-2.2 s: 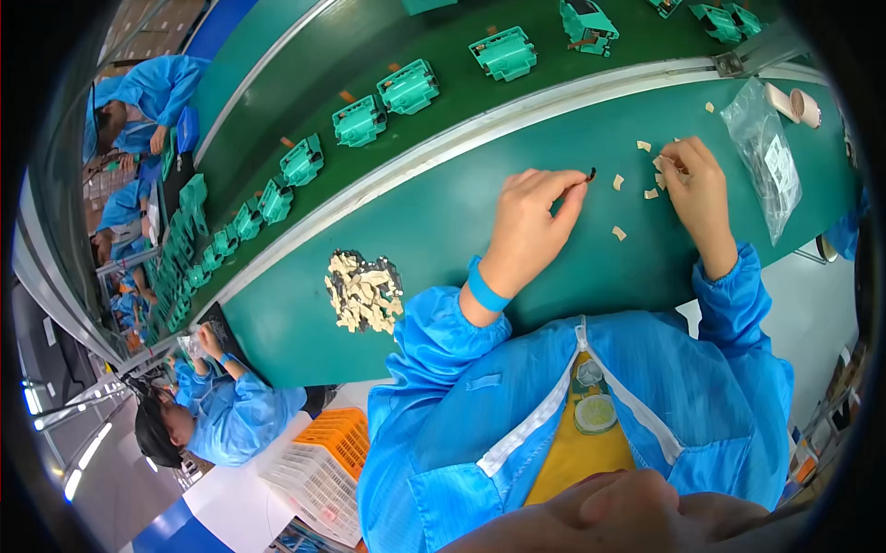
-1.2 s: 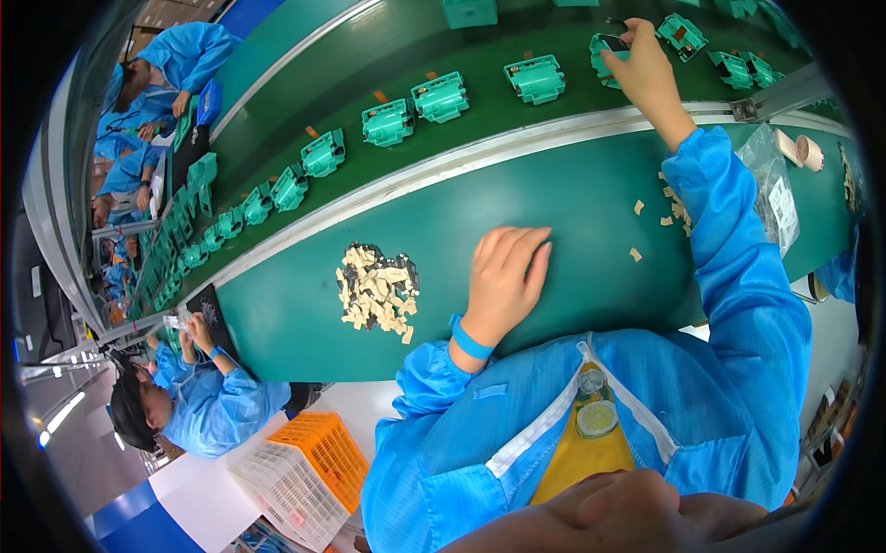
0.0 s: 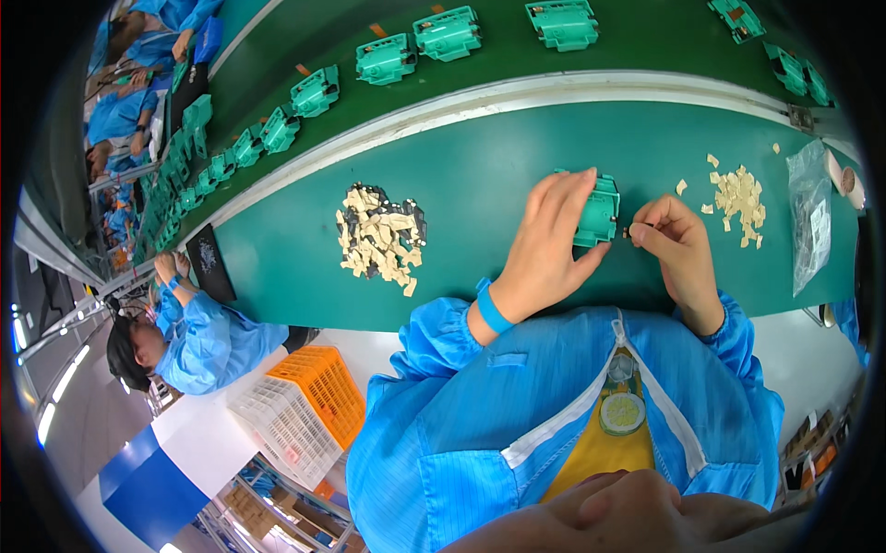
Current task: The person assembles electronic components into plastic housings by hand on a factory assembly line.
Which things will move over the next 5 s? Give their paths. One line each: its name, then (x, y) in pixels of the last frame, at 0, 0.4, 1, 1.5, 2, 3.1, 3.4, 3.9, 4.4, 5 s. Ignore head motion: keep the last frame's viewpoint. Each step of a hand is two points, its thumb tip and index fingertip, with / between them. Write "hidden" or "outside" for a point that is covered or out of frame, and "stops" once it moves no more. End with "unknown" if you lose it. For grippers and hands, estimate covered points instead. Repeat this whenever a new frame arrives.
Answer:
green plastic housing: (592, 212) (589, 206) (592, 203) (593, 201) (595, 200) (608, 207) (612, 206) (616, 176) (603, 9) (579, 6)
left hand: (603, 249)/(594, 171) (589, 242)/(588, 173) (595, 232)/(588, 170) (597, 229)/(587, 169) (604, 230)/(587, 165) (594, 247)/(594, 187) (597, 246)/(597, 187) (621, 213)/(608, 154) (416, 212)/(409, 210) (398, 219)/(394, 229)
right hand: (636, 230)/(647, 228) (625, 228)/(636, 226) (620, 225)/(633, 223) (621, 225)/(632, 224) (628, 220)/(637, 222) (627, 238)/(631, 236) (629, 235)/(634, 234) (635, 196)/(645, 167) (618, 1)/outside (578, 168)/(575, 156)

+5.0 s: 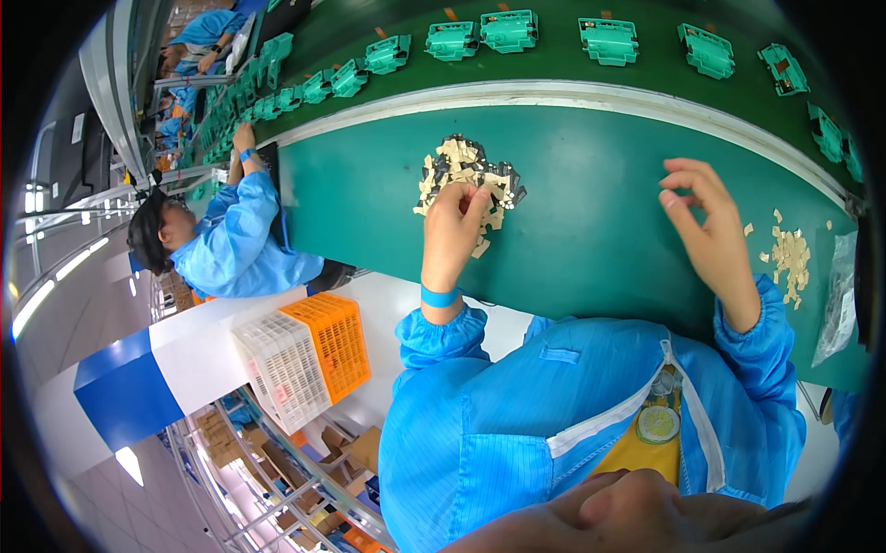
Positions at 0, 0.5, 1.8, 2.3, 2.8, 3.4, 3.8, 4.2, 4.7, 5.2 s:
small black flex strip: (479, 194) (631, 205) (782, 247) (793, 243) (802, 240) (800, 247) (822, 243) (827, 252) (817, 257) (816, 250)
left hand: (484, 190)/(476, 199) (622, 196)/(624, 194) (775, 251)/(778, 244) (775, 235)/(775, 233) (787, 248)/(802, 235) (793, 247)/(794, 243) (800, 245)/(800, 228) (807, 241)/(798, 246) (811, 255)/(817, 243) (812, 254)/(809, 249)
right hand: (670, 196)/(668, 185) (635, 214)/(633, 211) (787, 260)/(789, 254) (808, 272)/(808, 266) (809, 257)/(810, 249) (814, 248)/(818, 233) (829, 256)/(835, 243) (834, 267)/(839, 253) (821, 262)/(826, 254) (822, 267)/(823, 265)

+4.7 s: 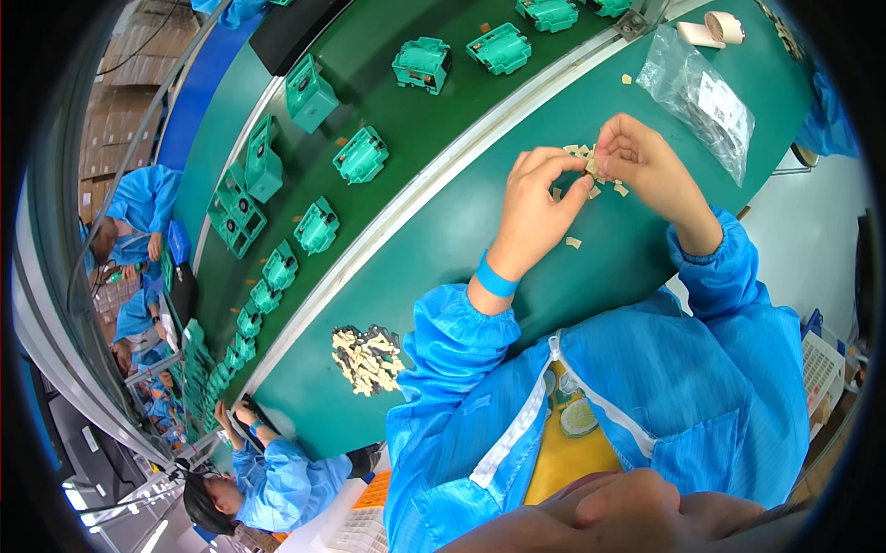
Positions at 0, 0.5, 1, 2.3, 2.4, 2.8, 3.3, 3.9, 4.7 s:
green plastic housing: (421, 64) (421, 64) (421, 64) (421, 64) (421, 64) (408, 98) (434, 176) (474, 221) (477, 234)
small black flex strip: (590, 166) (579, 167) (586, 163) (489, 61) (422, 11) (353, 66) (390, 126) (416, 197) (522, 209)
left hand: (580, 176)/(576, 158) (578, 176)/(577, 170) (582, 179)/(580, 173) (551, 223)/(537, 205) (555, 238)/(542, 222) (514, 237)/(498, 215) (467, 212)/(408, 193) (470, 249)/(434, 230) (495, 257)/(468, 222)
right hand: (600, 162)/(598, 147) (598, 171)/(597, 167) (606, 157)/(608, 151) (499, 70)/(492, 56) (471, 49)/(437, 18) (444, 108)/(369, 64) (474, 186)/(380, 128) (507, 212)/(418, 194) (527, 217)/(523, 204)

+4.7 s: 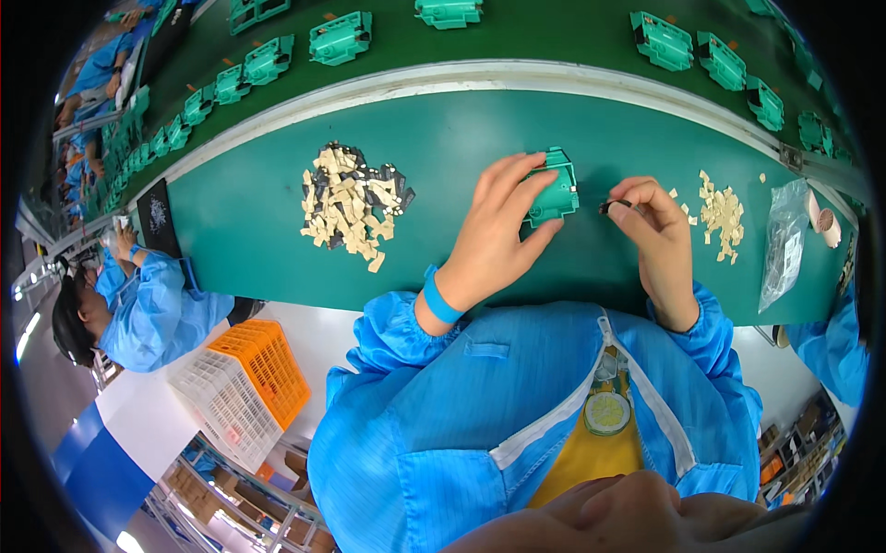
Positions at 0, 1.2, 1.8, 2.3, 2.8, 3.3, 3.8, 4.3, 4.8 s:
green plastic housing: (550, 188) (541, 184) (539, 181) (540, 187) (554, 199) (559, 202) (562, 201) (641, 182) (654, 140)
small black flex strip: (611, 206) (575, 205) (569, 203) (561, 204) (563, 227) (558, 233) (559, 226) (618, 206) (641, 163)
left hand: (545, 220)/(553, 172) (546, 212)/(545, 173) (543, 214)/(540, 173) (543, 221)/(532, 169) (534, 242)/(538, 178) (533, 245)/(541, 180) (546, 244)/(547, 180) (598, 222)/(618, 152) (616, 169)/(632, 107)
right hand: (608, 217)/(615, 203) (569, 207)/(582, 207) (573, 205)/(585, 210) (569, 201)/(575, 207) (572, 228)/(577, 232) (572, 232)/(579, 235) (575, 229)/(586, 232) (633, 209)/(656, 185) (662, 159)/(663, 145)

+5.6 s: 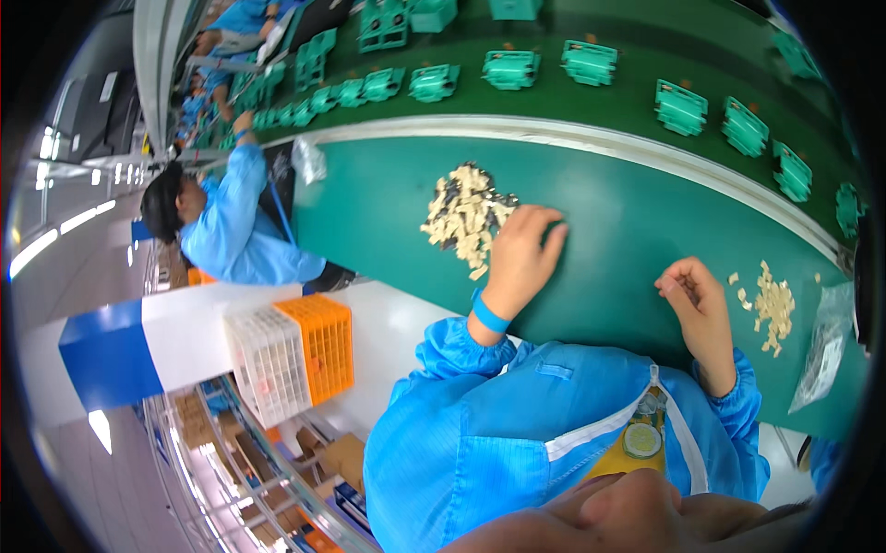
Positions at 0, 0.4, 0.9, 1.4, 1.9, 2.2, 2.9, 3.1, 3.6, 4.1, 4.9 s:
small black flex strip: hidden (488, 210) (555, 223) (665, 251) (687, 264) (709, 268) (754, 275) (765, 278) (766, 264) (765, 276) (766, 257)
left hand: (558, 225)/(554, 215) (488, 219)/(477, 212) (536, 226)/(537, 224) (656, 254)/(665, 240) (675, 264)/(677, 258) (705, 283)/(704, 275) (757, 272)/(762, 263) (758, 284)/(765, 270) (758, 269)/(760, 264) (757, 280)/(760, 276) (749, 255)/(759, 251)
right hand: (662, 281)/(662, 281) (649, 285)/(649, 287) (623, 260)/(622, 258) (667, 260)/(658, 248) (693, 273)/(691, 265) (722, 286)/(720, 279) (778, 302)/(776, 294) (773, 289)/(777, 280) (773, 278)/(781, 272) (772, 291)/(775, 287) (797, 289)/(799, 283)

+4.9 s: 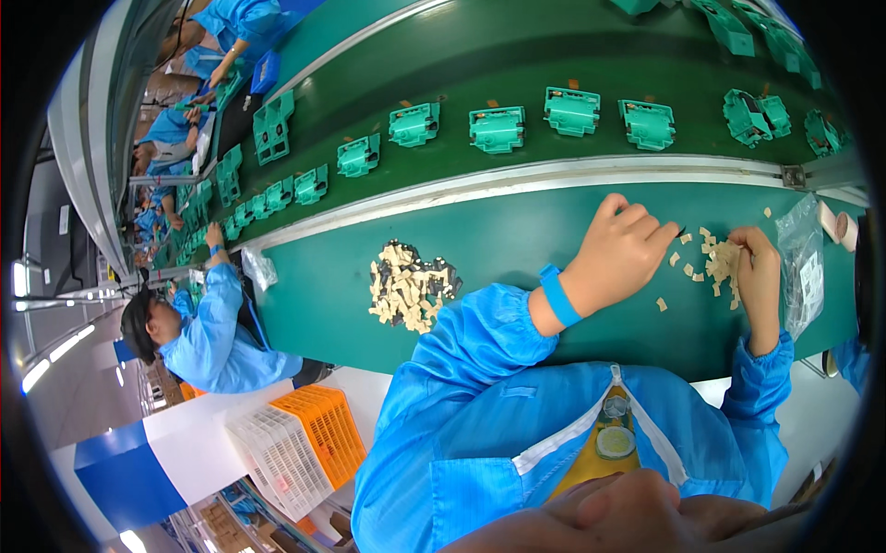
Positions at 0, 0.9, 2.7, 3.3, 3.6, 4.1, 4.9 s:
green plastic housing: (748, 118) (748, 118) (628, 273) (628, 272) (628, 271) (632, 269) (639, 271)
small black flex strip: (680, 232) (679, 234) (657, 283) (649, 293) stops
left hand: (660, 240)/(669, 230) (660, 241)/(665, 224) (620, 310)/(632, 257) (624, 300)/(632, 255) (623, 298)/(633, 255) (625, 297)/(631, 257) (625, 304)/(627, 250)
right hand: (740, 242)/(739, 235) (695, 225)/(697, 236) (662, 285)/(672, 287) (647, 296)/(660, 296) (644, 296)/(657, 296) (644, 296)/(656, 297) (650, 291)/(660, 294)

